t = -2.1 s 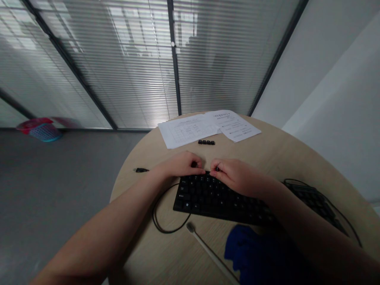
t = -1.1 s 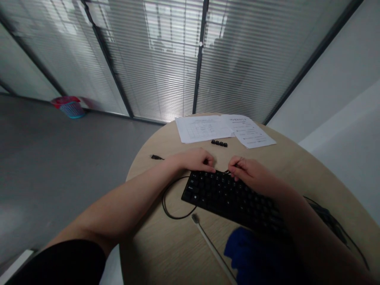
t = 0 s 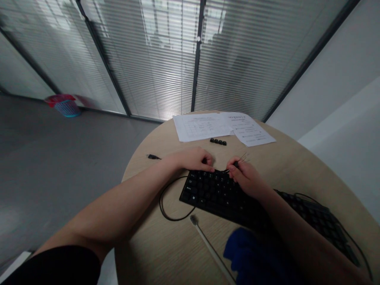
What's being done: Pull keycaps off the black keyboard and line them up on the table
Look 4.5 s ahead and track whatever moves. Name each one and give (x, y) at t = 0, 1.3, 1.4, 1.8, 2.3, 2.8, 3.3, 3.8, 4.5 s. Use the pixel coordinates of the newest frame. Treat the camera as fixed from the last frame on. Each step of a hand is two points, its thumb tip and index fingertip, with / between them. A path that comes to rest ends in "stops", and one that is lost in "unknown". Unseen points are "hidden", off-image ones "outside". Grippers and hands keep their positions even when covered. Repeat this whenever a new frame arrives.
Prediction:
black keycap: hidden (216, 157) (216, 157) (212, 147) (221, 158) (223, 161) (242, 152) (229, 143) (228, 142)
left hand: (214, 171)/(207, 170) (217, 161)/(215, 161) (216, 160)/(214, 160) (213, 152)/(213, 151) (219, 164)/(223, 163) (219, 163)/(225, 163) (213, 160)/(209, 165) (211, 159)/(208, 163) (213, 162)/(207, 165)
right hand: (228, 166)/(229, 170) (233, 163)/(227, 163) (234, 161)/(227, 162) (248, 156)/(231, 161) (227, 164)/(222, 157) (227, 163)/(224, 160) (244, 155)/(243, 153) (231, 147)/(230, 145) (230, 146)/(229, 143)

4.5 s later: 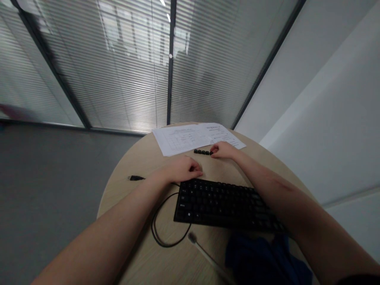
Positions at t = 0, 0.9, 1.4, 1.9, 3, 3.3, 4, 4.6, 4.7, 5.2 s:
wire keycap puller with black handle: hidden (244, 173) (230, 173) (230, 176) (229, 177) (229, 176) (231, 177) (230, 176) (230, 175) (238, 169)
left hand: (202, 174)/(196, 177) (204, 174)/(192, 177) (207, 173)/(194, 175) stops
right hand: (213, 156)/(211, 153) (243, 173)/(241, 173) (227, 170)/(227, 174) (228, 172)/(227, 177) (225, 177)/(225, 182) (223, 180)/(223, 183) (224, 180)/(224, 181) (224, 179)/(224, 180) (224, 178)/(224, 180) (232, 169)/(230, 170)

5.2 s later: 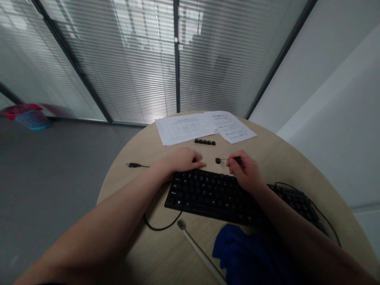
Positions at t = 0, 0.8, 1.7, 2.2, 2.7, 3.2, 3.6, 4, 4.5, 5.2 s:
wire keycap puller with black handle: (237, 160) (229, 162) (235, 166) (233, 170) (238, 163) hidden hidden hidden hidden (235, 163)
black keycap: (218, 161) (208, 159) (213, 153) (221, 162) (227, 157) (232, 147) (219, 144) stops
left hand: (205, 165)/(194, 168) (207, 163)/(209, 162) (213, 158)/(217, 153) (220, 166)/(218, 156) (210, 161)/(208, 161) (211, 169)/(200, 172) (211, 170)/(199, 173) (209, 171)/(199, 173) (210, 170)/(199, 173) (206, 172)/(197, 172)
right hand: (230, 161)/(229, 162) (224, 166)/(218, 163) (228, 163)/(221, 159) (221, 167)/(217, 162) (225, 161)/(226, 157) (232, 151)/(233, 148) (220, 148)/(220, 145) (217, 148)/(218, 145) (225, 136)/(224, 138) (234, 163)/(234, 162)

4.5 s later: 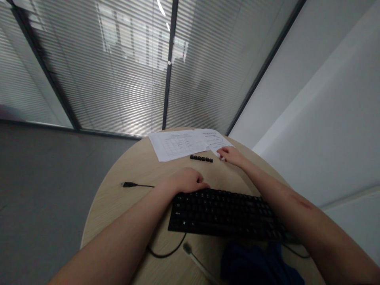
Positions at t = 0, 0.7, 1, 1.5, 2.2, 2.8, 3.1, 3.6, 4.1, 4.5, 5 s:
wire keycap puller with black handle: hidden (234, 179) (233, 181) (229, 183) (228, 183) (229, 186) (230, 183) (239, 177) (230, 180) (229, 181) (235, 179)
black keycap: hidden hidden hidden hidden hidden hidden hidden (229, 178) (215, 177) (212, 180) (206, 169)
left hand: (210, 186)/(197, 190) (206, 188)/(196, 189) (205, 188)/(196, 188) (206, 189)/(196, 188) (206, 188)/(197, 188) (205, 189)/(196, 189) (205, 189)/(196, 189) (205, 189)/(197, 189) (211, 181)/(215, 176) (210, 183)/(211, 182) (207, 173)/(207, 170)
right hand: (218, 153)/(217, 155) (235, 179)/(232, 177) (232, 181)/(231, 183) (227, 179)/(227, 184) (225, 176)/(226, 186) (222, 189)/(223, 193) (227, 182)/(226, 190) (245, 171)/(237, 177) (233, 179)/(225, 180) (231, 181)/(223, 183) (242, 174)/(229, 180)

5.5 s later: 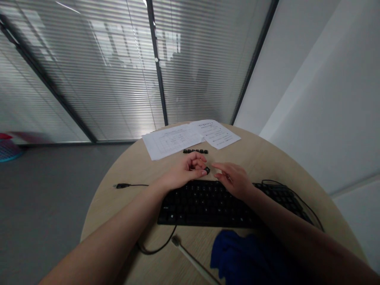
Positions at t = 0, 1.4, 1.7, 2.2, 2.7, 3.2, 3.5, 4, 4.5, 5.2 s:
wire keycap puller with black handle: (226, 175) hidden hidden hidden (252, 159) (228, 169) (228, 171) stops
black keycap: (207, 169) (218, 153) (211, 152) stops
left hand: (207, 174)/(205, 165) (199, 175)/(191, 181) (197, 174)/(190, 181) (197, 172)/(189, 180) (197, 172)/(189, 180) (196, 171)/(187, 179) (196, 171)/(186, 180) (197, 172)/(186, 179) (197, 176)/(185, 179) (198, 177)/(185, 179)
right hand: (216, 175)/(209, 169) (219, 158)/(220, 154) (213, 155)/(213, 152) (212, 154)/(213, 150) (250, 139)/(240, 152) (228, 168)/(228, 169) (226, 167)/(228, 171) (223, 170)/(225, 175) (222, 170)/(225, 176) (222, 162)/(227, 171)

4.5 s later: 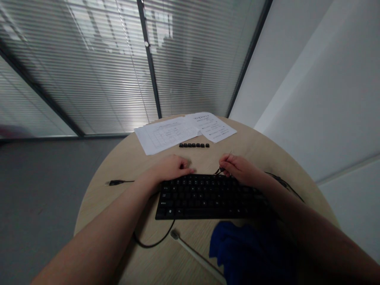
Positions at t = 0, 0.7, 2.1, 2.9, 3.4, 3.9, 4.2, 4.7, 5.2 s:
wire keycap puller with black handle: (223, 167) (224, 166) (221, 169) (225, 168) (230, 163) (225, 165) (224, 167) (222, 169) (224, 164)
black keycap: hidden hidden hidden hidden (216, 166) (204, 164) (202, 165) (201, 165) (194, 156)
left hand: (194, 171)/(181, 174) (194, 171)/(181, 174) (194, 172)/(181, 173) (194, 172)/(181, 173) (193, 171)/(181, 173) (203, 168)/(206, 161) (202, 169)/(203, 168) (202, 169)/(200, 169) (195, 161)/(195, 159)
right hand: (219, 164)/(222, 170) (219, 156)/(224, 165) (218, 166)/(221, 172) (220, 171)/(220, 174) (228, 159)/(225, 163) (221, 167)/(216, 166) (219, 171)/(214, 170) (218, 173)/(212, 172) (224, 165)/(216, 167)

